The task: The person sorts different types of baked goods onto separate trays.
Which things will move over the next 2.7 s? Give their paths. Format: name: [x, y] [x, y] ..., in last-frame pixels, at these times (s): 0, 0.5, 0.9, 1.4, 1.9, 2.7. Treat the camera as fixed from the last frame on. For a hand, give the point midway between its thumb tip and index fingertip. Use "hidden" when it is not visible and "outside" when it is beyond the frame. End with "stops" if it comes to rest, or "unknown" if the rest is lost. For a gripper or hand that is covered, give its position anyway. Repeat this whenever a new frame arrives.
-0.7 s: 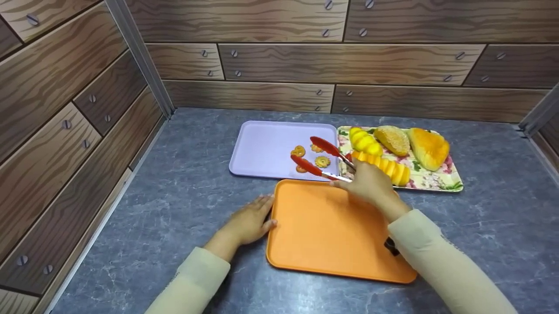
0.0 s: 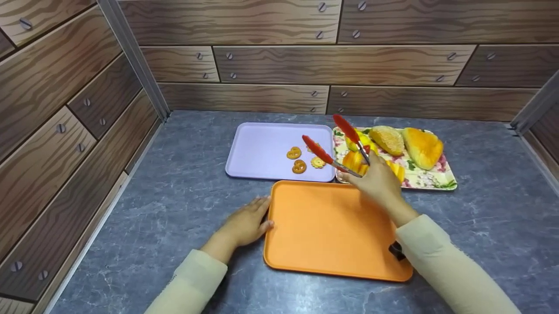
red-tipped metal tongs: [348, 157] [378, 153] [397, 156] [421, 171] [441, 191] [451, 224]
right hand: [363, 165] [389, 162] [409, 167] [431, 181] [451, 202] [460, 240]

